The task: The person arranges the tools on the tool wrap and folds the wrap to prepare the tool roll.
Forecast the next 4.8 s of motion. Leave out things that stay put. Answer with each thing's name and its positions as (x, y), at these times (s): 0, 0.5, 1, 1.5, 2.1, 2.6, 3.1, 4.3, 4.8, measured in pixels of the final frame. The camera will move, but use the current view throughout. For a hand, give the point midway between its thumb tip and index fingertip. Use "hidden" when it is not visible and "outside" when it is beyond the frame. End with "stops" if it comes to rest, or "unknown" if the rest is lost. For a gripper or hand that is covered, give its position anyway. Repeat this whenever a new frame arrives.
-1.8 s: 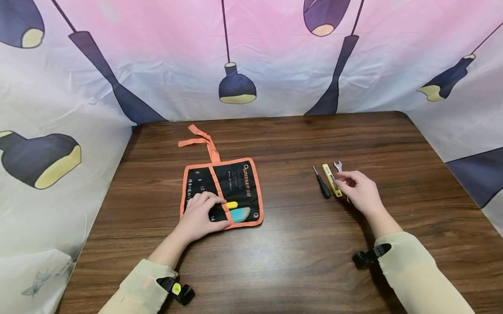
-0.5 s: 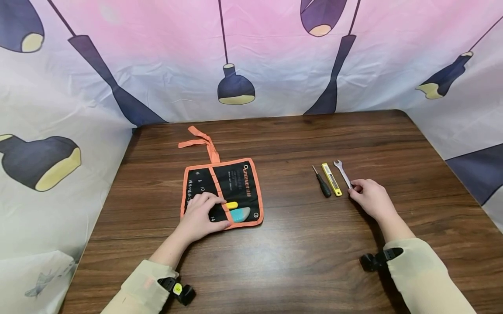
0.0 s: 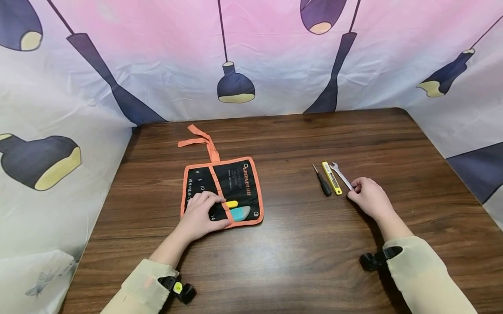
silver open-end wrench: (345, 180) (346, 181) (347, 181) (354, 179) (347, 173) (318, 168) (284, 177) (251, 186) (251, 187)
right hand: (349, 191) (348, 189) (349, 192) (355, 186) (350, 176) (320, 171) (287, 178) (256, 186) (255, 189)

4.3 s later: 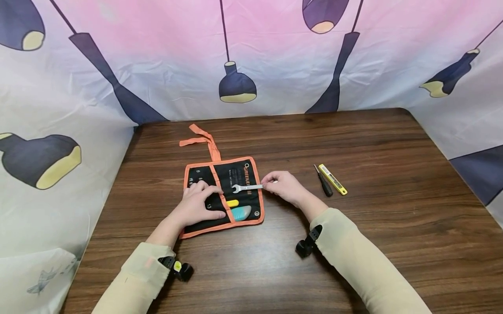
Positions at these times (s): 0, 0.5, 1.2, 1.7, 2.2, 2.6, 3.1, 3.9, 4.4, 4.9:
silver open-end wrench: (252, 187) (252, 187) (243, 192) (238, 192) (239, 193) (237, 193) (234, 192) (234, 192) (232, 193) (230, 194)
right hand: (257, 186) (256, 189) (248, 191) (239, 193) (249, 193) (245, 191) (239, 191) (240, 191) (234, 192) (228, 193)

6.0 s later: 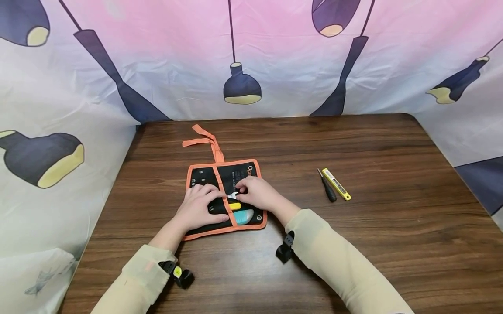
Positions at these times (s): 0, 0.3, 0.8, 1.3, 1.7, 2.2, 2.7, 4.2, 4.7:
yellow utility knife: (336, 184) (336, 184) (336, 184) (336, 184) (336, 184) (339, 185) (338, 185) (337, 180) (317, 177)
left hand: (221, 208) (221, 208) (221, 207) (221, 205) (221, 203) (218, 196) stops
right hand: (230, 193) (243, 185) (281, 173) (308, 171) (325, 174) (340, 179) (340, 187) (340, 186) (321, 182)

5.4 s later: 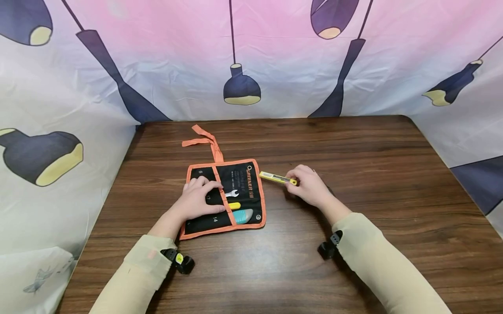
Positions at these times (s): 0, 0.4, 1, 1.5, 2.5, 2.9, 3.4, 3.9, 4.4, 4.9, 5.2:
yellow utility knife: (278, 179) (259, 182) (249, 184) (239, 186) stops
left hand: (218, 198) (218, 198) (217, 198) (218, 198) (217, 197) (216, 197) (214, 194) (213, 193) stops
right hand: (281, 183) (262, 186) (252, 184) (243, 184) stops

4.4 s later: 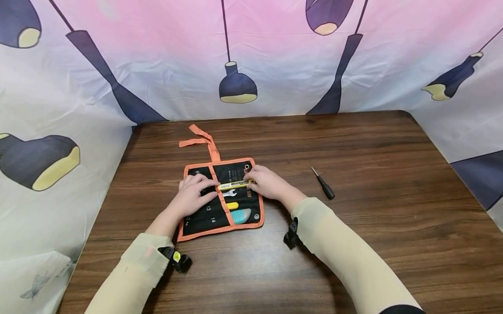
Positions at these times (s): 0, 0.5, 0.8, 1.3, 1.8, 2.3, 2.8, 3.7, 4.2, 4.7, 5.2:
right hand: (238, 184) (239, 184) (239, 183) (238, 183) (237, 183) (236, 183) (237, 183) (234, 185) (235, 186) (233, 186) (227, 187)

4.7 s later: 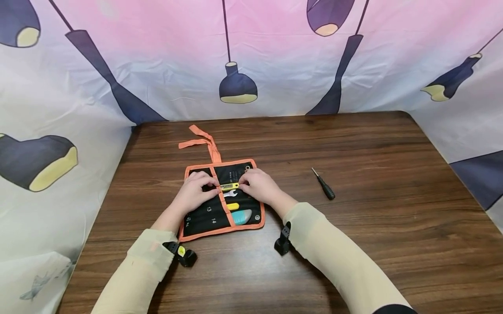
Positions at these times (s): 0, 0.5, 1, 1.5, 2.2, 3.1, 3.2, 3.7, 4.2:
right hand: (233, 186) (227, 187) (223, 187) (219, 188) (226, 184) (263, 175) (267, 175) (293, 175) (314, 179)

